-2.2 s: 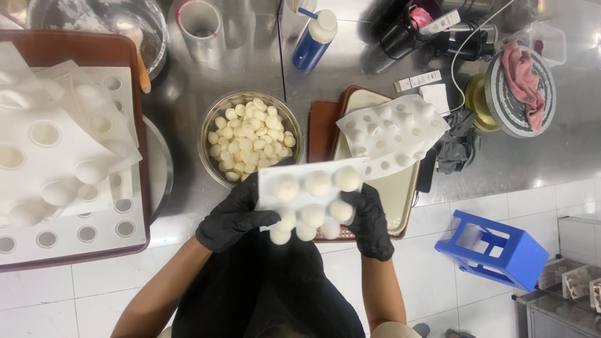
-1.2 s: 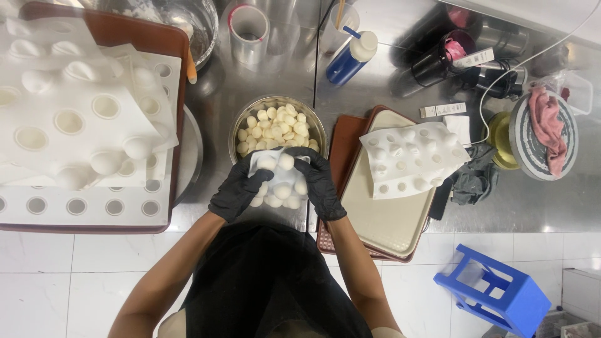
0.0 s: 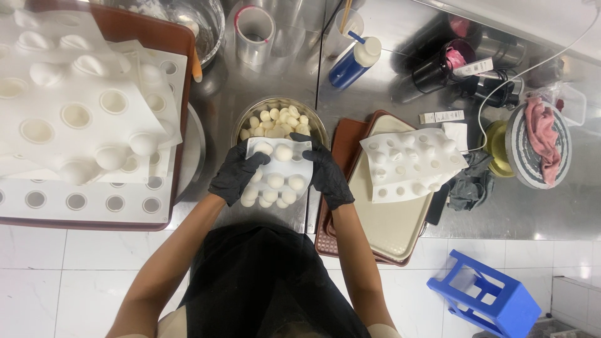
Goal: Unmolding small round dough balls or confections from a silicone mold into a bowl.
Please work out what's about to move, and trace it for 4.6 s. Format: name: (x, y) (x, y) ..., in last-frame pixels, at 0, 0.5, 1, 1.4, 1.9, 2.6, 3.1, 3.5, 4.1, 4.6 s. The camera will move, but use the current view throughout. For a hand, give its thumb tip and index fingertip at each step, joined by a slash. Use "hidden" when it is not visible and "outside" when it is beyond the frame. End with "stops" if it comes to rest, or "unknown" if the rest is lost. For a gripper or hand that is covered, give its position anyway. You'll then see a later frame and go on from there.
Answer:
white silicone sphere mold: (278, 173) (279, 177) (275, 183) (278, 186) (279, 189) (281, 186) (280, 181) (280, 179) (281, 160) (274, 171)
left hand: (265, 159)/(268, 154) (275, 174)/(277, 155) (267, 175)/(271, 161) (271, 170)/(274, 158) (270, 165)/(281, 155) (276, 169)/(288, 147) (280, 159)/(277, 141) (282, 156)/(287, 143) (266, 138)/(265, 129) (268, 179)/(276, 158)
right hand: (306, 154)/(295, 137) (296, 147)/(292, 140) (286, 171)/(282, 143) (283, 179)/(277, 164) (278, 164)/(282, 152) (290, 162)/(286, 144) (288, 158)/(293, 145) (292, 152)/(296, 144) (303, 172)/(297, 152) (296, 174)/(300, 157)

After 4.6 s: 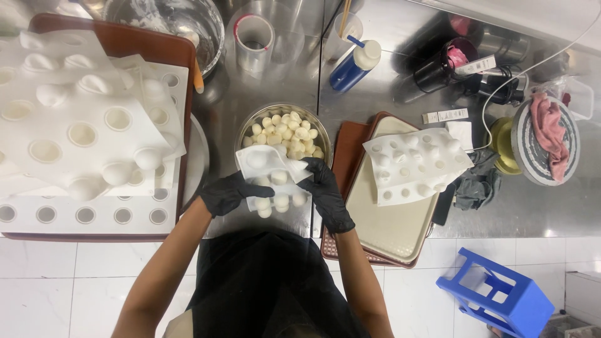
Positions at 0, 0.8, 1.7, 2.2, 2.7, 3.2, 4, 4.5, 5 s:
white silicone sphere mold: (275, 178) (280, 174) (289, 170) stops
left hand: (270, 188)/(277, 166) (274, 166)/(274, 158) (287, 171)/(280, 156) (288, 164)/(281, 150) (281, 160)/(272, 147) (276, 151)/(268, 143) (279, 155)/(274, 143) (275, 176)/(276, 160) (267, 172)/(272, 155)
right hand: (298, 181)/(301, 163) (310, 174)/(300, 165) (297, 159)/(296, 154) (297, 163)/(296, 154) (292, 158)/(292, 149) (295, 162)/(293, 144) (302, 165)/(295, 153) (296, 155)/(292, 150) (302, 165)/(300, 154)

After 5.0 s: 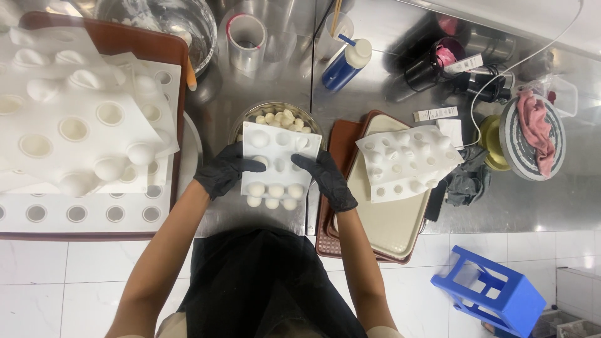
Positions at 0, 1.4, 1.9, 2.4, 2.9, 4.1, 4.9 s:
white silicone sphere mold: (279, 164) (276, 168) (255, 171) (257, 174) (272, 202) (282, 147) (273, 157)
left hand: (261, 168)/(266, 151) (272, 152)/(262, 140) (262, 147)/(272, 133) (250, 138)/(255, 123) (244, 200)/(251, 173) (282, 178)/(281, 169) (271, 164)/(272, 157)
right hand: (296, 160)/(294, 150) (283, 170)/(284, 161) (264, 211)/(258, 190) (268, 212)/(264, 188) (287, 202)/(283, 189) (296, 163)/(292, 160) (301, 158)/(294, 146)

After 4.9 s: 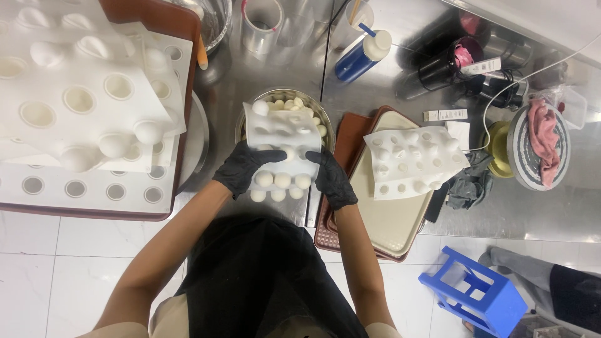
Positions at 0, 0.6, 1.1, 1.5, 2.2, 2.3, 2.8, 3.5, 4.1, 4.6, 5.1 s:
white silicone sphere mold: (283, 150) (283, 143) (293, 129) (293, 125) (300, 138) (297, 142) (294, 146) (296, 146) (285, 140) (297, 113) (284, 123)
left hand: (281, 157)/(282, 150) (283, 154)/(280, 141) (291, 151)/(280, 132) (284, 135)/(273, 111) (280, 141)/(277, 126) (279, 138)/(275, 125) (276, 136)/(277, 116) (274, 132)/(270, 117) (276, 141)/(282, 130) (286, 151)/(284, 129) (278, 136)/(278, 123)
right hand: (311, 153)/(304, 140) (307, 147)/(301, 137) (293, 152)/(297, 147) (290, 146)/(295, 132) (304, 162)/(300, 150) (307, 168)/(298, 158) (316, 154)/(312, 147) (311, 156)/(309, 150) (309, 170)/(310, 146) (307, 146)/(306, 132) (305, 141)/(303, 134)

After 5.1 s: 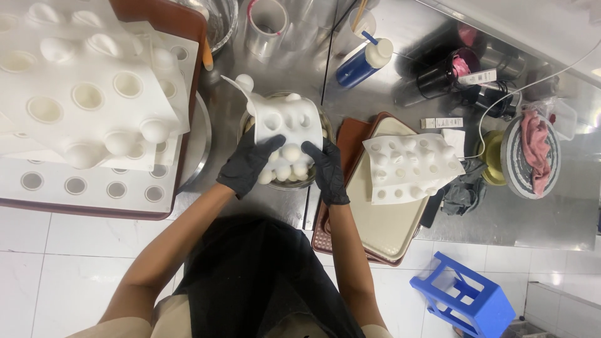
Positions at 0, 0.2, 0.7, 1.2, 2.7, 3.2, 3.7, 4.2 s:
white silicone sphere mold: (285, 126) (281, 122) (282, 118) (289, 82) (280, 114) (291, 115) stops
left hand: (281, 139)/(280, 126) (273, 131)/(274, 119) (266, 113)/(270, 103) (299, 130)/(297, 114) (291, 152)/(285, 133) (285, 131)/(283, 116) (289, 146)/(283, 128) (293, 141)/(287, 122)
right hand: (306, 144)/(304, 138) (311, 141)/(309, 139) (312, 146)/(308, 133) (307, 119)/(304, 113) (295, 146)/(297, 138) (313, 154)/(304, 141) (291, 154)/(291, 151) (293, 148)/(292, 140)

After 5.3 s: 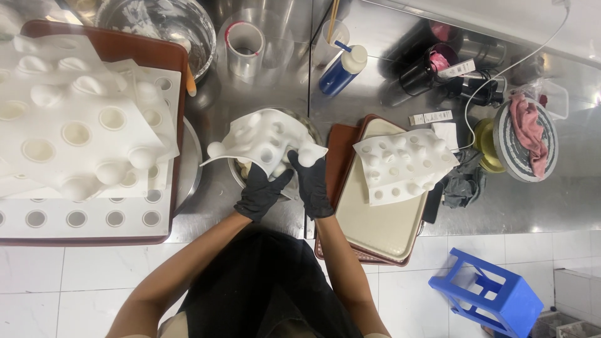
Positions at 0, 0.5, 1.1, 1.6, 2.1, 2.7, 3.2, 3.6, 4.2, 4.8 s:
white silicone sphere mold: (266, 140) (264, 142) (263, 147) (260, 139) (250, 132) (275, 135) (277, 136) (282, 136) (394, 149) (386, 218)
steel bowl of cream-colored balls: (275, 160) (275, 160) (275, 160) (275, 160) (275, 160) (275, 160) (275, 160) (275, 160) (268, 160) (261, 149)
left hand: (292, 175)/(281, 153) (291, 180)/(288, 173) (282, 179)/(281, 174) (266, 164)/(262, 149) (267, 153)/(261, 145) (276, 160)/(269, 142) (271, 161)/(270, 169) (269, 167)/(268, 167) (244, 159)/(216, 131) (246, 181)/(255, 178)
right hand: (290, 155)/(294, 148) (293, 155)/(297, 147) (286, 161)/(286, 159) (289, 155)/(290, 144) (290, 167)/(296, 156) (302, 158)/(303, 150) (311, 143)/(304, 136) (317, 140)/(310, 131) (420, 164)/(422, 142) (414, 231)/(417, 230)

